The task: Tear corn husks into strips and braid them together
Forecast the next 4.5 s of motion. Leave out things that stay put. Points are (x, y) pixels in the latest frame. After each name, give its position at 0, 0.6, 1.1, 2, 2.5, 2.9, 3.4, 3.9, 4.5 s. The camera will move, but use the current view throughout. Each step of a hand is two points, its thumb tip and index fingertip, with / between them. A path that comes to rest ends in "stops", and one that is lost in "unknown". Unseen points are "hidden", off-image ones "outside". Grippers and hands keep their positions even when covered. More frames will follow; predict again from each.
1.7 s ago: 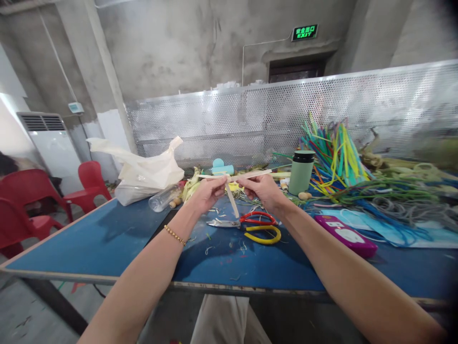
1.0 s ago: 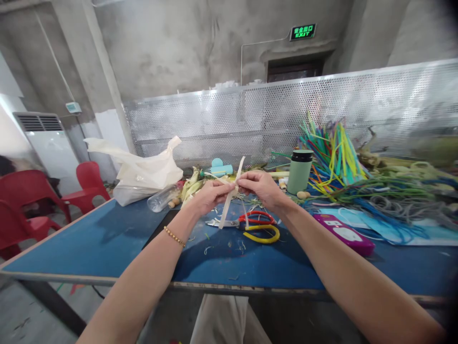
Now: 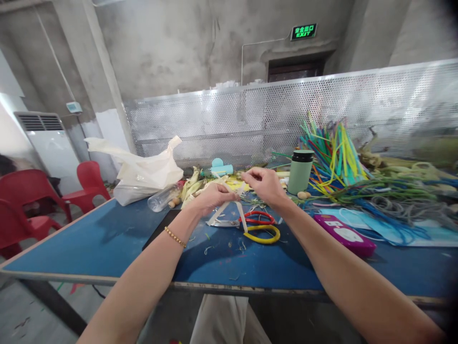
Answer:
pale corn husk strip braid: (237, 196) (236, 193) (238, 196) (236, 188) (238, 189) (236, 189) (233, 186) stops
left hand: (243, 198)/(235, 202) (242, 195)/(239, 199) (245, 201)/(244, 201) (238, 188)/(231, 197) (239, 190)/(235, 198) (238, 194)/(239, 193) (235, 186)/(234, 189) stops
right hand: (241, 175)/(244, 184) (234, 187)/(234, 188) (232, 184)/(232, 186) (236, 183)/(237, 188) (238, 182)/(240, 187) (239, 179)/(242, 187) (232, 188)/(238, 191) (234, 185)/(238, 188) (233, 183)/(238, 188)

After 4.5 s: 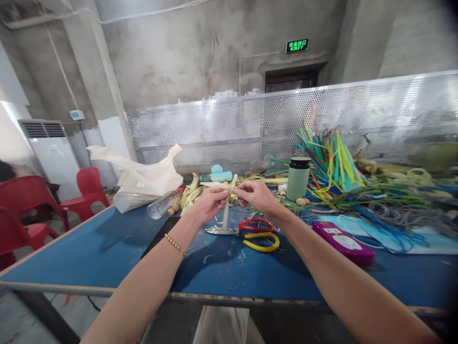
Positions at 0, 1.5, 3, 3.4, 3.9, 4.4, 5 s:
pale corn husk strip braid: (230, 191) (231, 194) (236, 195) stops
left hand: (232, 193)/(230, 194) (234, 192)/(231, 193) (240, 197)/(235, 203) (241, 201)/(235, 209) (239, 199)/(236, 201) (242, 204)/(238, 206) (239, 201)/(237, 205)
right hand: (232, 190)/(236, 195) (230, 198)/(237, 209) (234, 188)/(239, 193) (240, 182)/(247, 193) (236, 192)/(236, 194) stops

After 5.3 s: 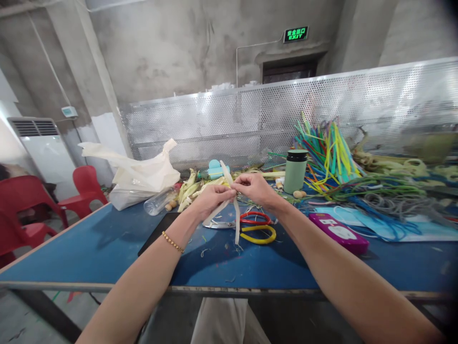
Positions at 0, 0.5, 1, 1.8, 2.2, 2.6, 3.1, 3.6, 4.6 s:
left hand: (236, 193)/(233, 200) (238, 199)/(233, 203) (233, 191)/(228, 198) (235, 195)/(228, 202) (234, 196)/(227, 203) (231, 185)/(227, 193) (230, 184)/(226, 190) (230, 183)/(226, 192) (232, 190)/(231, 189)

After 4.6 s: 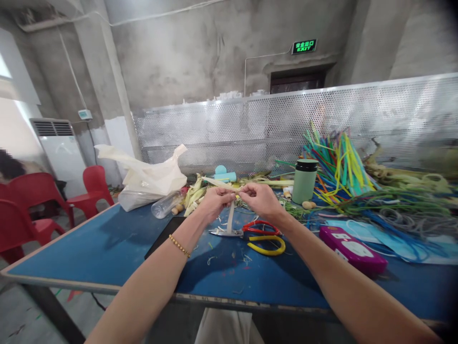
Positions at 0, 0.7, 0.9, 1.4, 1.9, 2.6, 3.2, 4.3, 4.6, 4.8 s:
left hand: (241, 197)/(239, 197) (237, 194)/(234, 192) (239, 194)/(236, 195) (238, 193)/(235, 200) (237, 190)/(232, 197) (235, 190)/(231, 194) (245, 204)/(243, 208) (250, 208)/(244, 210) stops
right hand: (240, 194)/(240, 197) (237, 203)/(244, 212) (239, 203)/(241, 211) (239, 205)/(241, 212) (239, 205)/(242, 211) (238, 206)/(242, 213) (246, 188)/(246, 194) (237, 197)/(239, 201) (235, 198)/(237, 203) (237, 195)/(239, 200)

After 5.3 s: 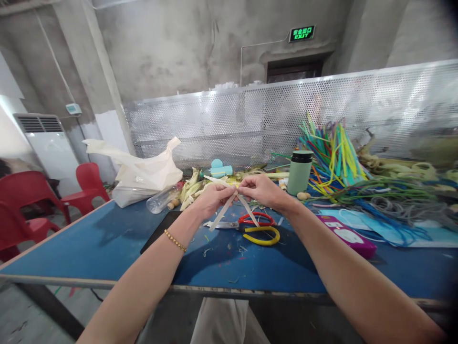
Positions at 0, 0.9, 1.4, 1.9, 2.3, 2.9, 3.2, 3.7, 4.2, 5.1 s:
left hand: (238, 190)/(237, 198) (240, 196)/(238, 199) (232, 188)/(231, 189) (235, 187)/(233, 188) (237, 191)/(235, 195) (237, 188)/(232, 191) (235, 184)/(231, 192) (234, 183)/(230, 189) (232, 182)/(228, 188) (237, 185)/(234, 184)
right hand: (238, 190)/(242, 195) (241, 191)/(244, 197) (243, 177)/(244, 182) (231, 189)/(235, 194) (234, 194)/(237, 195) (233, 190)/(237, 197) (232, 188)/(236, 196) (232, 187)/(235, 196) (231, 188)/(237, 196) (235, 185)/(236, 188)

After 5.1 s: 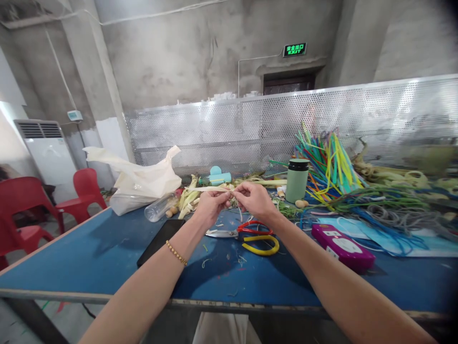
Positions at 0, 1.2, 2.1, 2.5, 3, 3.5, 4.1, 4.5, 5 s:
pale corn husk strip braid: (231, 192) (232, 191) (233, 191) (235, 194) (236, 199) (237, 199) (239, 208) (237, 206) (236, 203)
left hand: (235, 194)/(232, 192) (235, 193)/(233, 193) (237, 193)/(236, 199) (240, 196)/(234, 204) (240, 203)/(238, 206) (241, 203)/(239, 202) (240, 212)/(236, 215) (240, 211)/(240, 211) (242, 206)/(239, 211)
right hand: (233, 193)/(234, 196) (235, 193)/(234, 194) (235, 187)/(231, 185) (236, 188)/(238, 195) (235, 190)/(238, 199) (236, 188)/(241, 198) (235, 190)/(237, 194) (234, 200)/(238, 203) (235, 196)/(241, 200)

